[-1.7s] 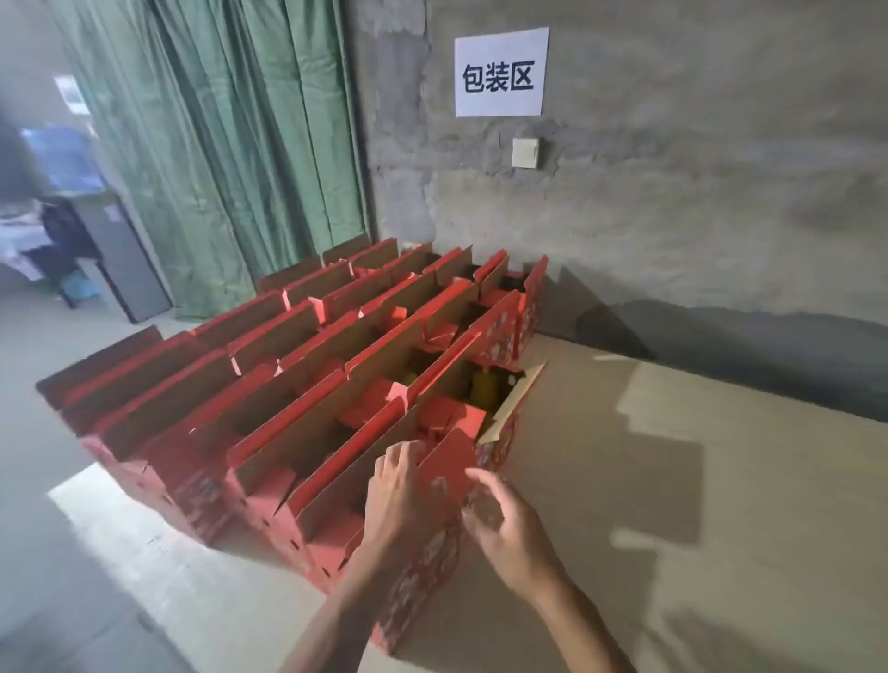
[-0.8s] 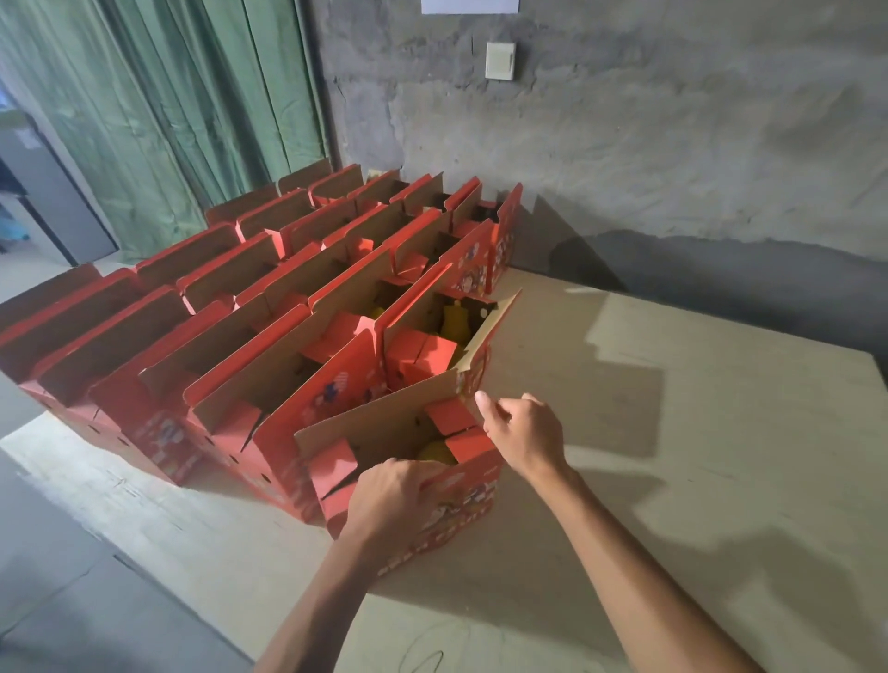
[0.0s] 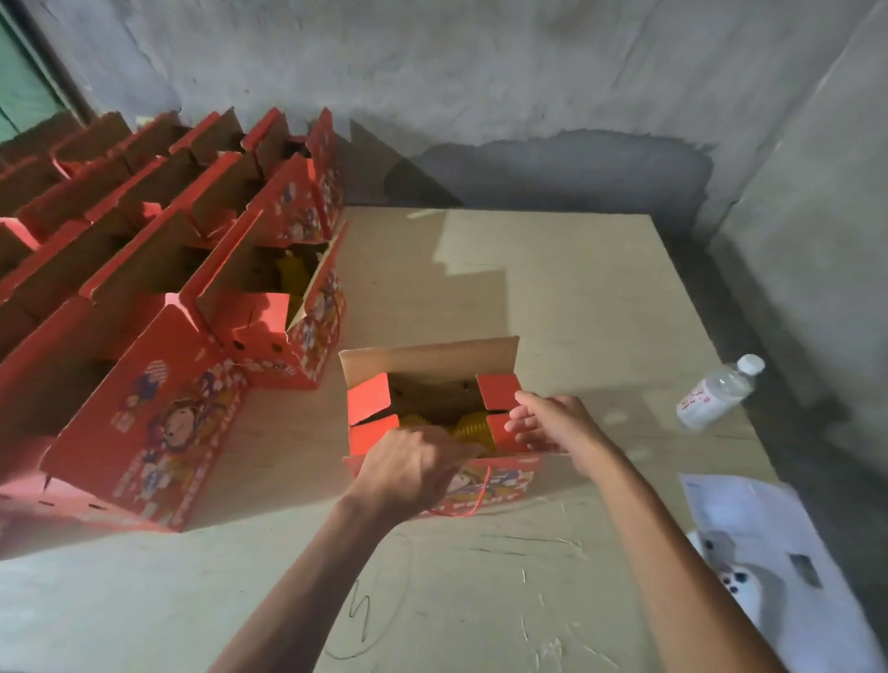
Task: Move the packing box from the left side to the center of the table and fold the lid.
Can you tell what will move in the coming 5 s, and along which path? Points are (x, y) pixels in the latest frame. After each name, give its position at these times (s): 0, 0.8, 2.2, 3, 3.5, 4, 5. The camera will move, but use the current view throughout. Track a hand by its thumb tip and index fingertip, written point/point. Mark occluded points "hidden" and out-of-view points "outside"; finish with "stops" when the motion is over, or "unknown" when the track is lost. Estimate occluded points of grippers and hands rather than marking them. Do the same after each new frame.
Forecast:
red cardboard fruit gift box: (438, 437) (480, 454) stops
left hand: (462, 456)/(478, 454) (428, 397)/(430, 411) (443, 425)/(410, 392) (436, 421)/(418, 385) (444, 445)/(425, 389) (454, 438)/(427, 382) (407, 436)/(420, 427)
right hand: (518, 395)/(512, 417) (557, 414)/(554, 409) (558, 422)/(559, 393) (538, 433)/(550, 399) (545, 432)/(549, 416) (509, 431)/(537, 415) (565, 452)/(545, 447)

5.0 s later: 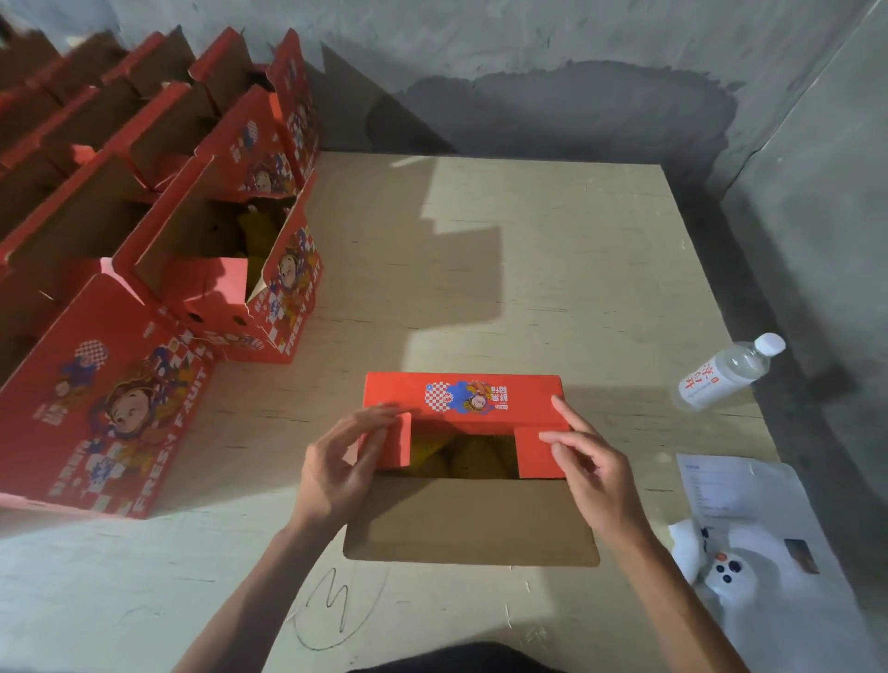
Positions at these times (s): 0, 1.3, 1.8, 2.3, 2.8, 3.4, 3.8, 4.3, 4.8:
red cardboard fruit gift box: (466, 447) (467, 439) (466, 442) (467, 441) (467, 439) (462, 443) (469, 451) (479, 437) (451, 430)
left hand: (381, 430)/(397, 420) (464, 408)/(459, 407) (464, 415)/(452, 424) (464, 406)/(455, 396) (458, 394)/(439, 361) (460, 387)/(439, 356) (433, 412)/(372, 392) (435, 381)/(398, 371) (453, 335)/(410, 342)
right hand: (560, 446)/(538, 441) (498, 394)/(510, 409) (501, 398)/(516, 425) (491, 394)/(503, 406) (498, 379)/(504, 383) (488, 368)/(507, 383) (498, 373)/(517, 395) (517, 370)/(531, 398) (487, 394)/(503, 432)

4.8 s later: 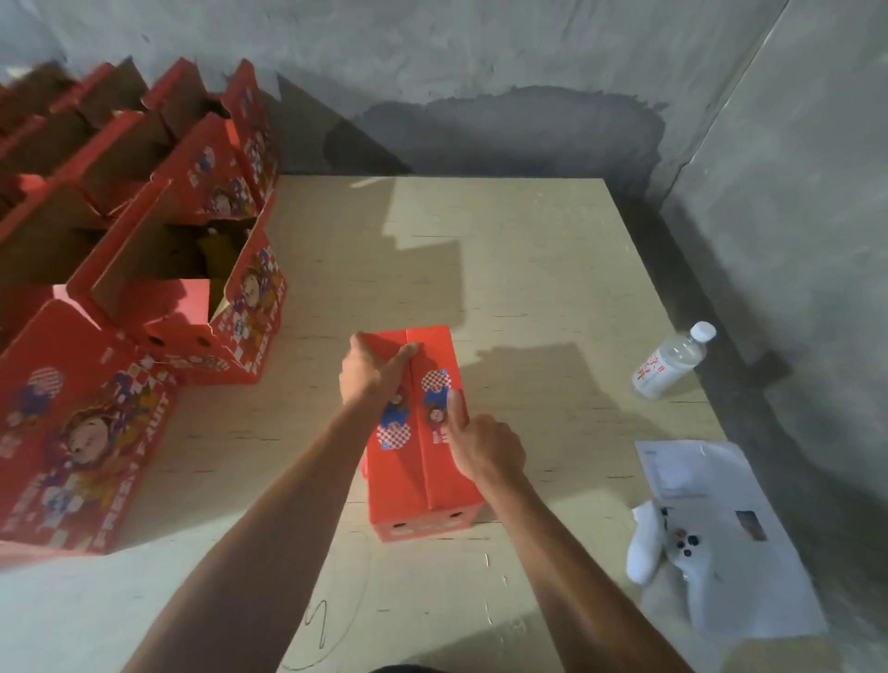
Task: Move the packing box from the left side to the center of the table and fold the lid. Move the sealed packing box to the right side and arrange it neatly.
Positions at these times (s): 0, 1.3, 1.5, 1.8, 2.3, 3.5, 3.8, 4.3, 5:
red cardboard fruit gift box: (420, 433) (400, 446) (400, 443) (399, 445) (425, 382) (597, 191) (605, 201) (609, 190) (589, 208)
left hand: (417, 341)/(376, 352) (373, 347)/(381, 367) (358, 378)/(388, 364) (371, 373)/(356, 351) (417, 354)/(392, 309) (605, 172)/(587, 152) (617, 176)/(600, 162) (604, 163)/(596, 142) (268, 256)/(262, 225)
right hand: (452, 395)/(471, 432) (382, 357)/(392, 336) (380, 365)/(381, 345) (379, 346)/(371, 323) (415, 229)/(418, 204) (613, 83)/(612, 80) (620, 107)/(619, 107) (587, 130)/(589, 140) (232, 219)/(240, 227)

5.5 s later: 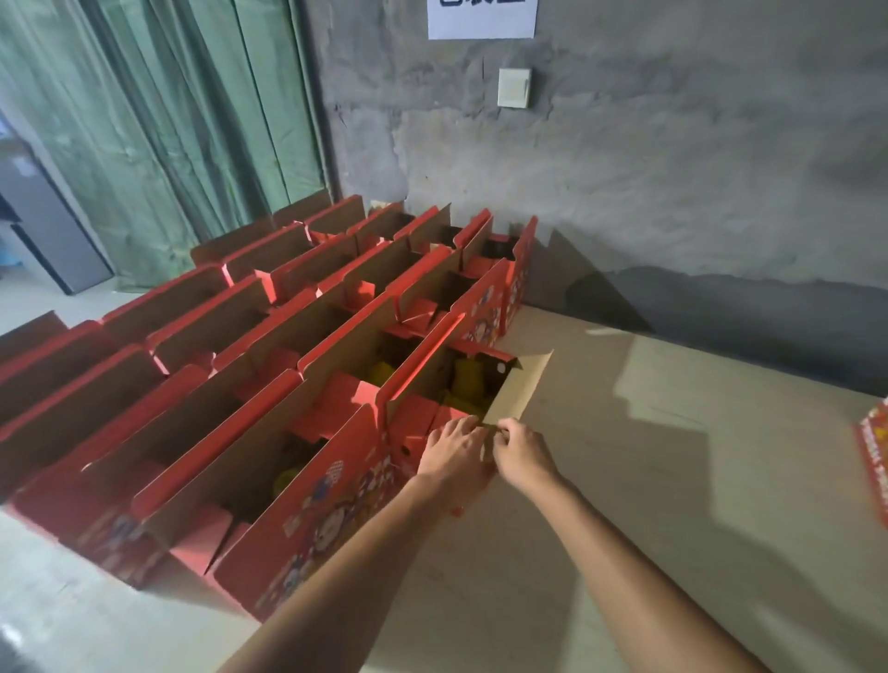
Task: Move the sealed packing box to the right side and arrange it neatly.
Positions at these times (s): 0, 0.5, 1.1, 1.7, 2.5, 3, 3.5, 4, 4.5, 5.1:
red cardboard fruit gift box: (455, 409) (490, 448) (660, 558) (617, 639) (616, 642) (615, 646) (623, 662) (610, 661) (614, 661) outside
left hand: (493, 462)/(494, 421) (530, 513)/(541, 462) (663, 663)/(716, 662) outside (571, 602)/(622, 667) outside outside (607, 631)/(581, 613) (605, 650)/(598, 605) (586, 653)/(591, 638)
right hand: (499, 434)/(496, 425) (567, 493)/(557, 467) (718, 641)/(740, 606) outside outside outside outside outside outside outside

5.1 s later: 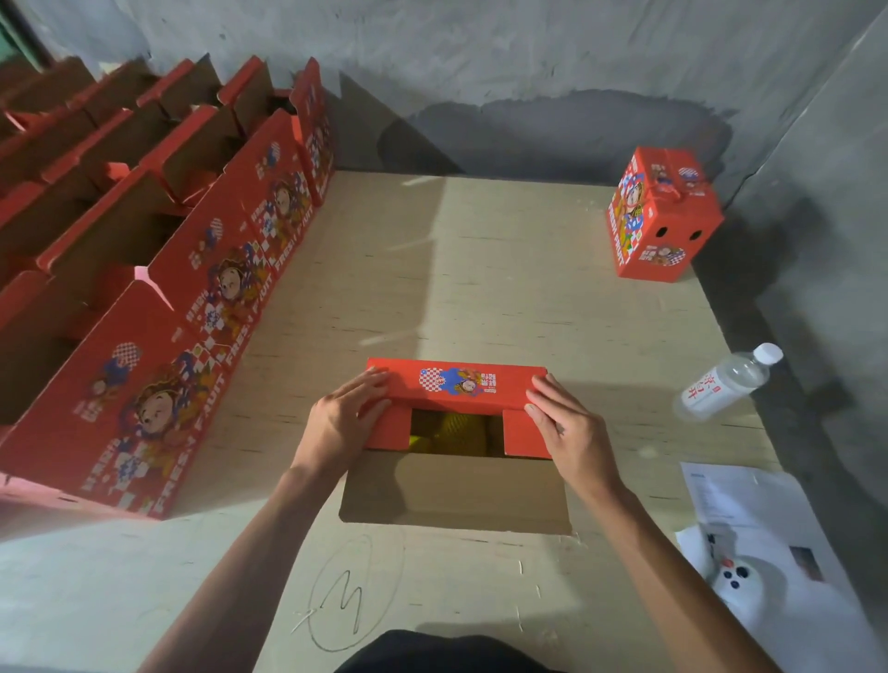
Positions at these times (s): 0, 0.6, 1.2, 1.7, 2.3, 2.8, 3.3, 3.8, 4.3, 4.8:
left hand: (384, 404)/(387, 393) (414, 436)/(401, 395) (391, 423)/(397, 422) (380, 474)/(382, 425) (408, 407)/(388, 386) (448, 403)/(445, 399) (448, 404)/(448, 407) (449, 399)/(403, 380) (408, 387)/(394, 393) (401, 392)/(394, 399)
right hand: (533, 414)/(532, 394) (523, 425)/(519, 398) (531, 446)/(524, 425) (576, 484)/(530, 431) (533, 429)/(560, 390) (494, 409)/(505, 396) (505, 402)/(506, 405) (498, 402)/(529, 387) (505, 398)/(524, 396) (512, 397)/(544, 389)

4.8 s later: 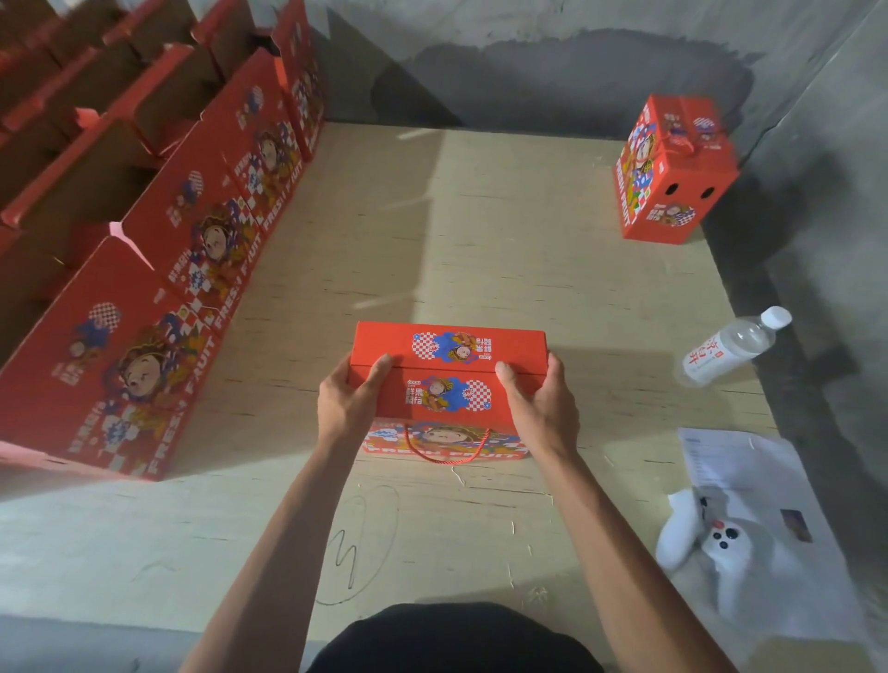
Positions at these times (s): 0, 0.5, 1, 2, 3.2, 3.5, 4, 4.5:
red cardboard fruit gift box: (448, 389) (444, 379) (435, 375) (415, 382) (519, 164) (588, 123) (626, 139) (635, 115)
left hand: (391, 356)/(385, 363) (388, 329)/(379, 345) (414, 333)/(374, 322) (380, 299)/(403, 313) (558, 189)/(499, 125) (603, 162)/(561, 98) (608, 171)/(602, 125) (610, 134)/(602, 96)
right hand: (506, 361)/(540, 353) (502, 354)/(548, 323) (486, 362)/(513, 383) (368, 333)/(373, 340) (524, 27)/(537, 54) (597, 10)/(605, 30) (653, 69)/(658, 70) (616, 65)/(628, 60)

